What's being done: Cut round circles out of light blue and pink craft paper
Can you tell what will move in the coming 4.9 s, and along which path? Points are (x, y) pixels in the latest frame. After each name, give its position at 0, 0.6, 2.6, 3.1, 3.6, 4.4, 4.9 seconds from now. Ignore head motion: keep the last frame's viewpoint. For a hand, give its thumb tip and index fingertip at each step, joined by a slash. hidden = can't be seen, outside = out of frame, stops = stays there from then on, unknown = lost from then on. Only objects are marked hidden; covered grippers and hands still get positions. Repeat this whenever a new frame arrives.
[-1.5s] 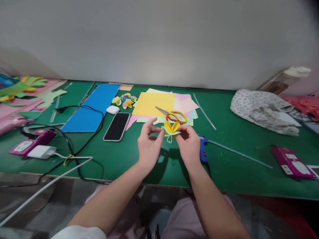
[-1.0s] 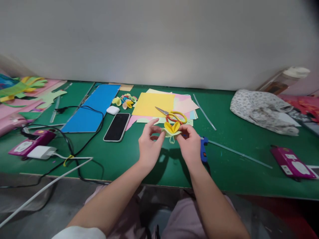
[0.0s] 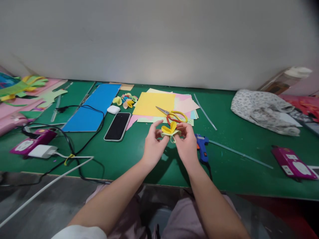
yellow and green paper flower: (170, 130) (168, 131) (115, 100) stops
left hand: (169, 136)/(163, 122) (167, 132)/(163, 123) (115, 101)/(110, 100) unknown
right hand: (173, 132)/(176, 127) (172, 134)/(175, 128) (173, 137)/(171, 139) (171, 143)/(170, 147) (164, 151)/(160, 155) (208, 145)/(208, 147) (168, 117)/(170, 114)

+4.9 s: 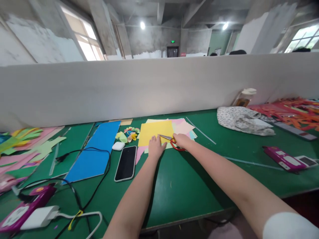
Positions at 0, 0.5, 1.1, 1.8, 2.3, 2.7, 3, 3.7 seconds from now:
red and yellow scissors: (172, 140) (176, 129) (198, 130) (193, 129) (197, 132) stops
yellow paper sheet: (156, 131) (155, 133) (154, 132) (156, 132) (154, 132) (149, 124) (148, 123) (151, 133)
left hand: (165, 142)/(159, 135) (165, 142)/(160, 139) (156, 140)/(158, 129) (167, 142)/(163, 143) (153, 133)/(158, 137) (150, 133)/(152, 131) (149, 133)/(151, 131) (160, 137)/(158, 135)
right hand: (172, 142)/(173, 138) (177, 130)/(178, 126) (200, 130)/(202, 128) (193, 130)/(195, 127) (185, 130)/(185, 127) (170, 134)/(170, 131) (168, 134)/(168, 131) unknown

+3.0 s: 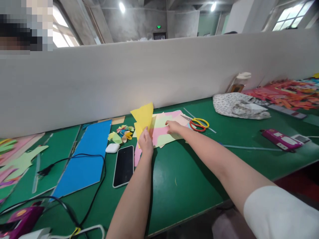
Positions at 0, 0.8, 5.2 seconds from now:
yellow paper sheet: (143, 119) (148, 130) (152, 132)
left hand: (146, 131)/(147, 127) (158, 133)/(156, 130) (170, 175)/(172, 164)

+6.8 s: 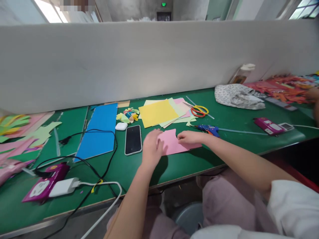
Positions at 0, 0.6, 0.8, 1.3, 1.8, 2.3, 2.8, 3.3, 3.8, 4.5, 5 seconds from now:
pink paper sheet with cut edge: (169, 142) (163, 141) (163, 142) (163, 141) (163, 141) (164, 142) (164, 140) (149, 127) (150, 127) (162, 136) (167, 137)
torn pink paper strip: hidden hidden hidden hidden (184, 147) (189, 151) (185, 146) (162, 146) (168, 142) hidden hidden
left hand: (159, 140)/(162, 133) (173, 147)/(174, 140) (173, 147)/(175, 139) (173, 147)/(175, 139) (174, 147)/(175, 138) (179, 152)/(172, 138) (164, 148)/(165, 130) (146, 133)/(146, 124) (145, 135)/(146, 126) (171, 142)/(170, 135) (173, 120)/(169, 115)
right hand: (179, 143)/(182, 144) (179, 142)/(177, 143) (179, 144)/(181, 144) (187, 145)/(189, 149) (189, 147)/(193, 152) (195, 150)/(201, 156) (190, 146)/(195, 152) (168, 145)/(172, 150) (160, 158)/(158, 153) (180, 138)/(178, 142) (196, 120)/(194, 125)

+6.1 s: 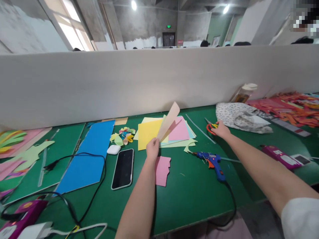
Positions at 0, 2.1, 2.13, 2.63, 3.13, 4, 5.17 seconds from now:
light blue paper sheet: (172, 141) (172, 141) (172, 141) (178, 130) (178, 125) (179, 111) (177, 102)
pale peach paper sheet: (168, 121) hidden hidden (159, 107) (159, 109) (164, 116) (180, 122)
full pink paper sheet: (178, 130) (179, 119) (180, 119) (161, 120) (163, 120) (168, 115) (183, 132)
left hand: (161, 141)/(159, 139) (163, 146)/(170, 141) (164, 145)/(169, 141) (163, 141)/(162, 134) (163, 141)/(163, 135) (163, 142)/(165, 134) (162, 140)/(160, 137)
right hand: (212, 127)/(213, 126) (178, 118)/(177, 119) (178, 118)/(177, 119) (189, 125)/(189, 126) unknown

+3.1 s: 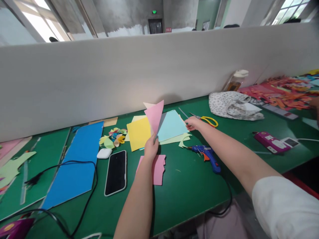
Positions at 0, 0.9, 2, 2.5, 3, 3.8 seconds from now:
blue hot glue gun: (207, 154) (207, 154) (207, 154) (206, 155) (206, 157) (214, 155)
yellow paper sheet: (139, 133) (141, 132) (144, 133) (144, 118) stops
light blue paper sheet: (171, 120) (170, 106) (166, 96) (157, 126) (151, 134) (156, 135)
pale peach paper sheet: (149, 106) (155, 112) (172, 117) hidden hidden hidden
full pink paper sheet: (155, 116) (160, 111) (177, 127) (176, 121) (175, 117) (175, 117)
left hand: (157, 139)/(157, 132) (156, 140)/(158, 131) (155, 138)/(153, 135) (159, 142)/(161, 138) (166, 143)/(164, 137) (184, 156)/(189, 148)

